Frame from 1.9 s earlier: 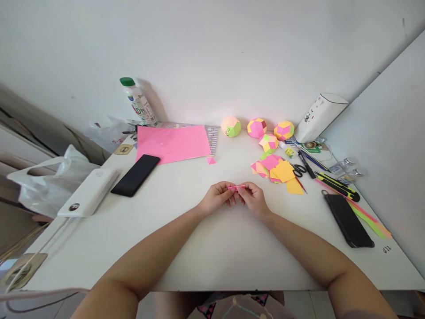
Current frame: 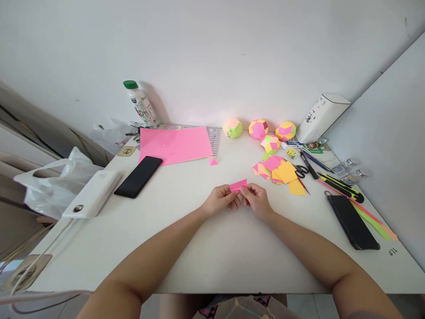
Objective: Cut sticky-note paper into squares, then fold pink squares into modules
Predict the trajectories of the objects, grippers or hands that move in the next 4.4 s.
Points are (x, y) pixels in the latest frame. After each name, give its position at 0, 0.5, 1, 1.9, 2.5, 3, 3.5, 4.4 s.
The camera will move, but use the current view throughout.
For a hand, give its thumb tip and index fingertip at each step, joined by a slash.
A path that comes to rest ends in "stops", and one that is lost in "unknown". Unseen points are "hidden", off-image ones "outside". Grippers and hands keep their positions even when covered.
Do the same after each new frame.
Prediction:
right hand: (241, 187)/(244, 195) (244, 186)/(245, 197) (241, 190)/(241, 196) (239, 197)/(239, 196) (246, 189)/(248, 192) (239, 194)/(237, 195) (242, 190)/(244, 194) (243, 193)/(244, 194)

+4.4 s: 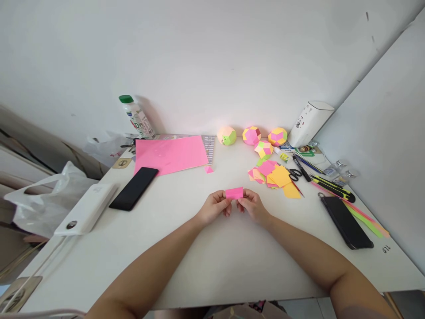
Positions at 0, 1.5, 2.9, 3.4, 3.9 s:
small pink paper square: (234, 193) (232, 189) (234, 203) (233, 200) (232, 205)
left hand: (232, 198)/(230, 201) (230, 194)/(220, 195) (234, 199)/(231, 193) (234, 199)/(237, 192) (231, 197)/(235, 196)

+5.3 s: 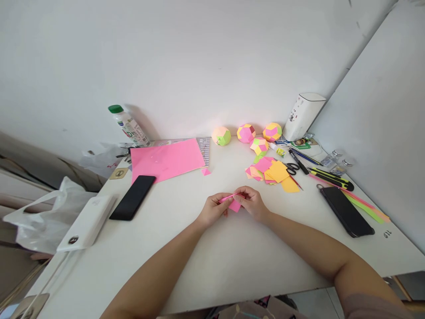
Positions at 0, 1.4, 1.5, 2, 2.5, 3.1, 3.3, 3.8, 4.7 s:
left hand: (233, 198)/(236, 197) (232, 198)/(234, 204) (232, 198)/(234, 204) (230, 196)/(231, 198) (233, 196)/(231, 195) (231, 195)/(230, 197) stops

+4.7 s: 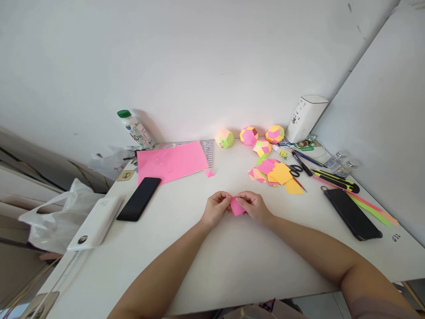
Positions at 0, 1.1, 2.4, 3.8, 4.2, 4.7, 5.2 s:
left hand: (232, 196)/(231, 199) (229, 195)/(227, 199) (228, 192)/(224, 189) (235, 202)/(235, 189) (237, 202)/(237, 193) (237, 201)/(240, 199) (236, 200)/(239, 199)
right hand: (237, 199)/(234, 200) (242, 199)/(244, 200) (238, 197)/(237, 189) (237, 200)/(238, 205) (238, 200)/(237, 205) (238, 199)/(236, 196) (239, 199)/(238, 198)

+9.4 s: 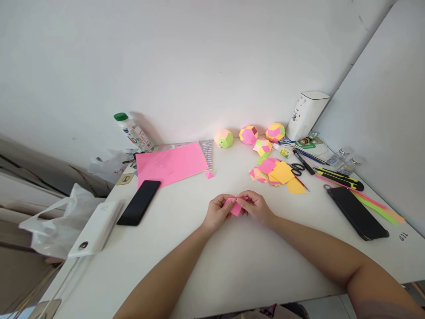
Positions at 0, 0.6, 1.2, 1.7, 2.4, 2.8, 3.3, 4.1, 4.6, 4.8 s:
right hand: (238, 201)/(237, 201) (239, 200)/(238, 202) (238, 201)/(237, 202) (237, 202)/(237, 202) (245, 193)/(249, 197) (238, 201)/(239, 204) (239, 201)/(241, 204) (242, 196)/(240, 202) (241, 198)/(236, 198) (240, 201)/(235, 197)

